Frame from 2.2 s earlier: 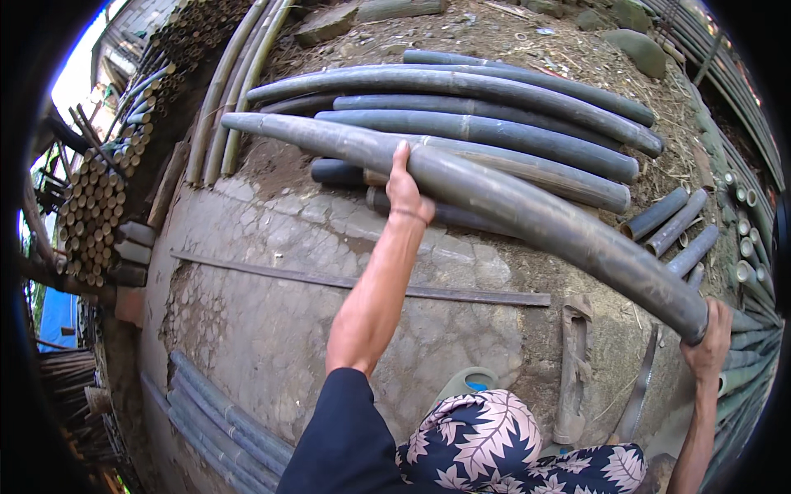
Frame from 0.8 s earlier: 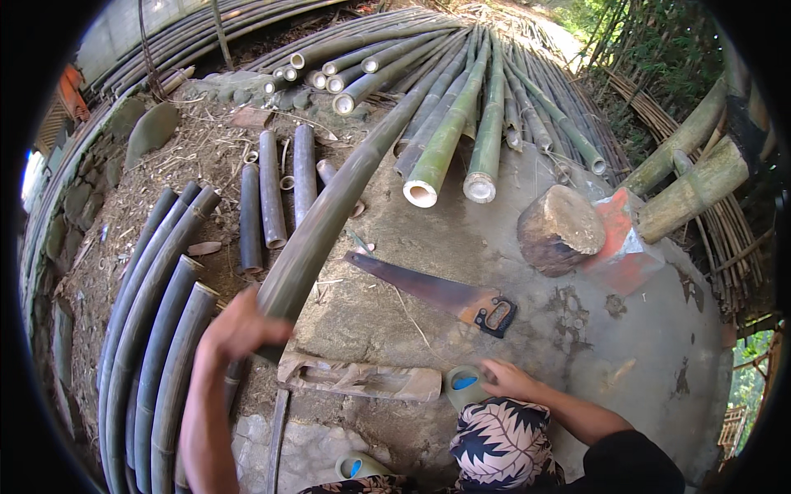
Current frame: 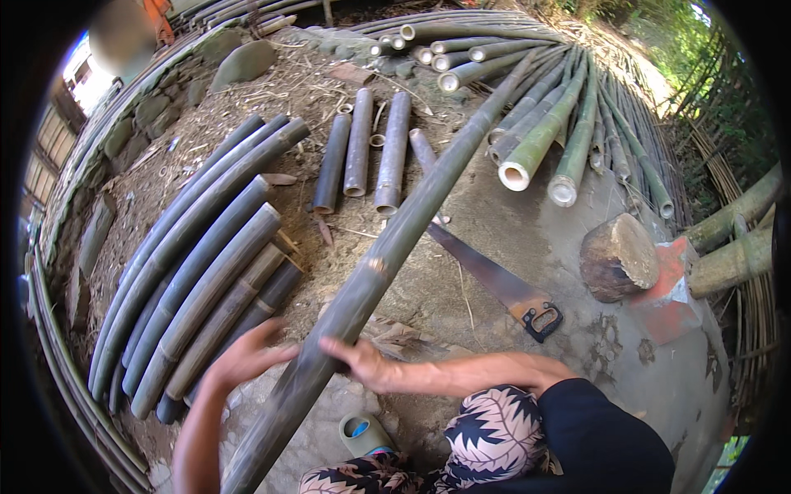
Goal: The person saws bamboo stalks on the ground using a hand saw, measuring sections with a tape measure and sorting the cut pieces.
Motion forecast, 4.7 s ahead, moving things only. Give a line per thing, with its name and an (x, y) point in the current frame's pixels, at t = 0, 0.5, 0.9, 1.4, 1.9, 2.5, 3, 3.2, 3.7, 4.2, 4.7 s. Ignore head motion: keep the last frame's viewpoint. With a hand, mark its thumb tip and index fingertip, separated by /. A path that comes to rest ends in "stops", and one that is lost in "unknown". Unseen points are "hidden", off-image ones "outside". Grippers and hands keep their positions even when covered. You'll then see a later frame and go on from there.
gray-brown bamboo pole: (377, 266) (356, 315) (367, 343) (384, 351) stops
thin bamboo slat: (298, 347) (298, 347) (298, 347) outside outside outside (281, 483) (274, 444) (335, 369) (325, 380) (322, 387)
hand saw: (501, 282) (501, 282) (501, 282) (501, 282) (501, 282) (501, 282) (501, 282) (501, 282) (497, 284) (518, 329) (400, 296)
notched wooden block: (395, 336) (397, 351) (427, 332) (436, 328) stops
left hand: (299, 354)/(280, 323) (284, 443)/(277, 415) outside/(264, 478) (263, 469)/(251, 463) (271, 481)/(270, 479) (292, 483)/(292, 482) (295, 471)/(289, 467) (289, 450)/(283, 450) (298, 424)/(292, 421) stops
right hand: (325, 343)/(316, 340) (426, 391)/(432, 350) (449, 375)/(454, 337) (383, 380)/(356, 356) (335, 413)/(322, 397) (351, 421)/(343, 403) (351, 408)/(343, 388) (343, 364)/(323, 340) (529, 340)/(528, 314) (572, 378)/(574, 354) (467, 332)/(461, 305)

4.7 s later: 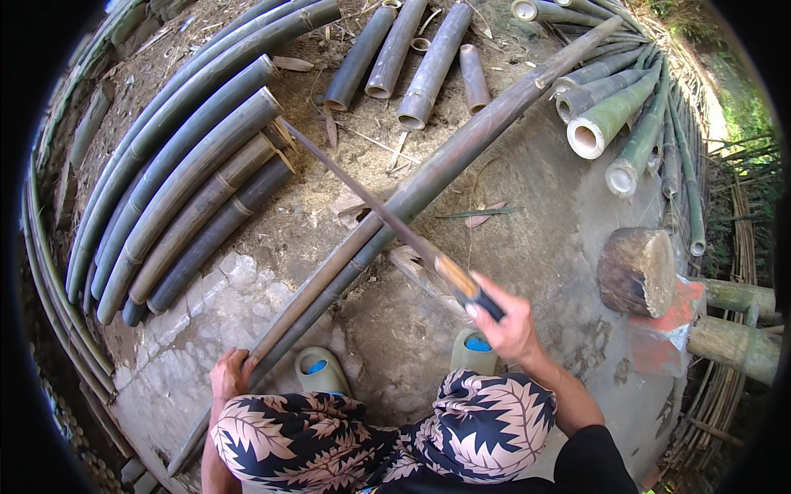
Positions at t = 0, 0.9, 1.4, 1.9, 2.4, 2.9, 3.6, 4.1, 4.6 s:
gray-brown bamboo pole: (420, 191) (438, 198) (450, 183) (455, 171) (453, 177) (434, 183) (445, 181) (436, 181) (431, 172)
thin bamboo slat: (278, 331) (266, 296) stops
hand saw: (402, 231) (517, 219) (489, 254) (442, 213) (430, 195) (481, 270) (443, 214) (471, 257) (481, 260)
left hand: (253, 360)/(247, 355) (409, 245)/(387, 212) (422, 203)/(381, 219) (424, 199)/(386, 217) (421, 232)/(396, 203) (405, 230)/(386, 200) (416, 232)/(398, 201) (408, 230)/(391, 200) (403, 225)/(383, 197)
right hand: (473, 314)/(477, 275) (577, 332)/(589, 286) (552, 318)/(550, 281) (502, 281)/(497, 248) (506, 293)/(505, 256) (538, 333)/(535, 303) (500, 290)/(499, 255) (528, 316)/(528, 281) (544, 325)/(541, 295)

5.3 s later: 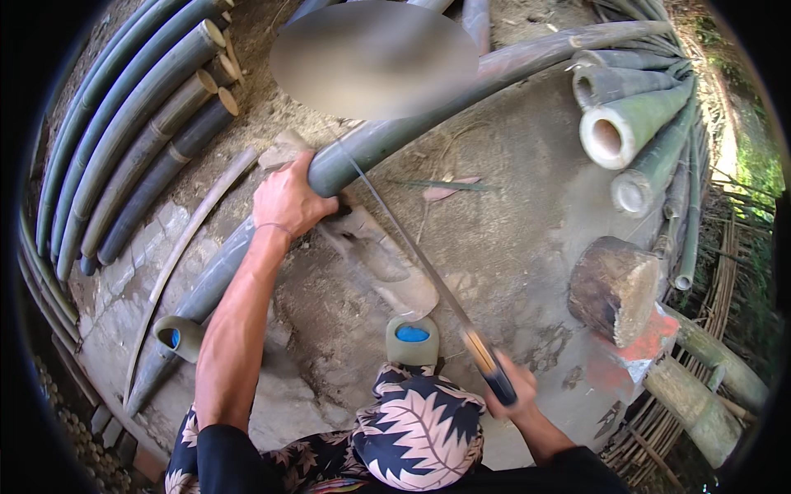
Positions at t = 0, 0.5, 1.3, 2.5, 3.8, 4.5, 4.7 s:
gray-brown bamboo pole: (373, 141) (377, 131) (383, 115) (516, 15) stops
dark green bamboo section: hidden hidden hidden (262, 216) (183, 344) (53, 303) (43, 264)
hand saw: (433, 272) (421, 223) (440, 258) (373, 166) (449, 222) stops
left hand: (328, 197)/(311, 160) (338, 187)/(322, 146) (331, 181)/(314, 139) (328, 171)/(332, 147) (147, 370)/(159, 358) (40, 291)/(49, 268) (35, 256)/(43, 237)
right hand: (478, 357)/(488, 323) (466, 313)/(473, 272) (499, 354)/(503, 319) (454, 268)/(461, 220) (303, 313)/(218, 277) (179, 359)/(89, 300) (89, 282)/(39, 228)

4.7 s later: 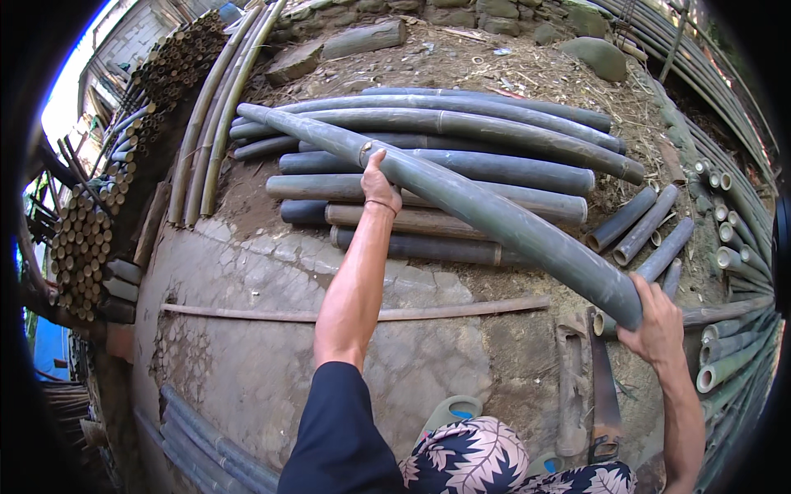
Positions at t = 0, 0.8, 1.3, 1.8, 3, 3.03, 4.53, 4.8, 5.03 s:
gray-brown bamboo pole: (707, 315) (707, 315) (718, 298) (715, 325) (567, 353) (565, 353) (637, 331) (625, 332) (579, 332)
dark green bamboo section: (457, 198) (480, 66) stops
hand saw: (604, 395) (604, 395) (604, 395) (616, 377) (605, 383) stops
tape measure: hidden hidden hidden hidden hidden hidden (595, 473) (581, 482) (596, 475)
left hand: (378, 148)/(383, 148) (571, 265)/(568, 246) (641, 311)/(648, 281) (611, 341)/(595, 319) (463, 377)/(464, 356) (458, 377)/(460, 355) (554, 358)/(545, 332) (533, 362)/(536, 329) (472, 360)/(477, 327)
right hand: (625, 325)/(635, 272) (657, 285)/(661, 262) (617, 436)/(633, 422) (633, 422)/(646, 416) (566, 427)/(596, 409) (564, 427)/(595, 410) (588, 473)/(605, 470) (574, 482)/(590, 480) (613, 470)/(599, 465)

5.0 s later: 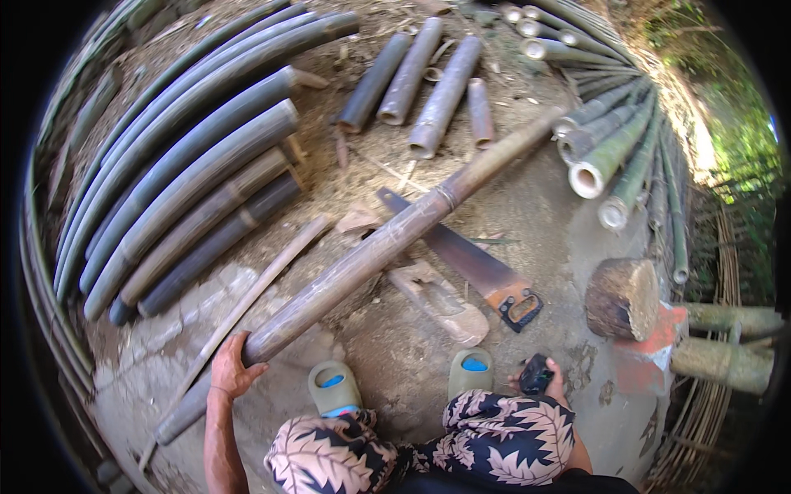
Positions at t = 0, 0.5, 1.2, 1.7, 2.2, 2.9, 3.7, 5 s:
gray-brown bamboo pole: (371, 256) (281, 350) (308, 310) (190, 449) stops
tape measure: (535, 375) (497, 395) (429, 354) (379, 347) (359, 343) (379, 310) (474, 172) (446, 374)
left hand: (268, 368)/(251, 334) (187, 424)/(182, 417) (260, 378)/(239, 344) (260, 416)/(256, 409) (212, 416)/(225, 416) (183, 449)/(187, 447) (182, 417)/(189, 421) (293, 387)/(309, 387)
right hand: (553, 360)/(532, 361) (480, 401)/(448, 385) (411, 369)/(393, 348) (366, 382)/(323, 351) (354, 374)/(337, 353) (394, 318)/(341, 274) (467, 190)/(459, 158) (433, 401)/(417, 353)

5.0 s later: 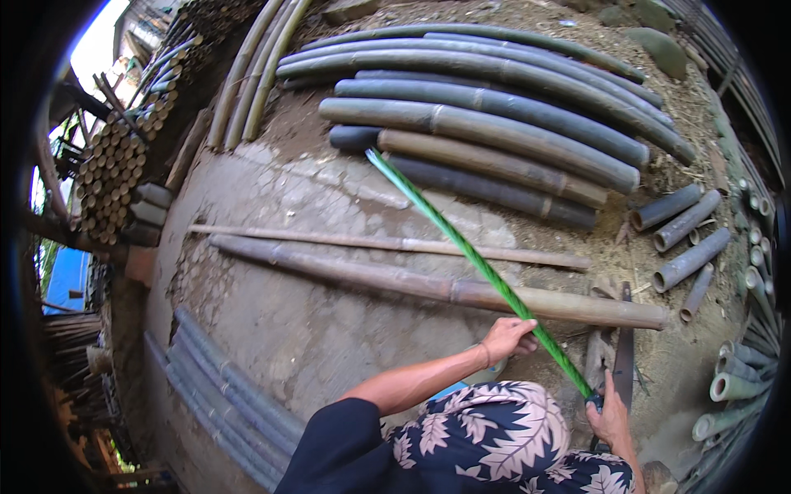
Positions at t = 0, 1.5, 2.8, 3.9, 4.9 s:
gray-brown bamboo pole: (439, 289) (497, 222) (667, 261) stops
tape measure: (596, 403) hidden (614, 449) stops
slender gray bamboo stalk: (748, 354) (748, 354) (748, 354) (748, 354) (754, 317)
left hand: (531, 322)/(532, 332) (408, 178)/(410, 188) (745, 392)/(754, 358) (762, 319)/(747, 313) (764, 306)/(751, 309)
right hand: (592, 409)/(612, 372) (640, 284)/(649, 247) (671, 436)/(681, 431) unknown

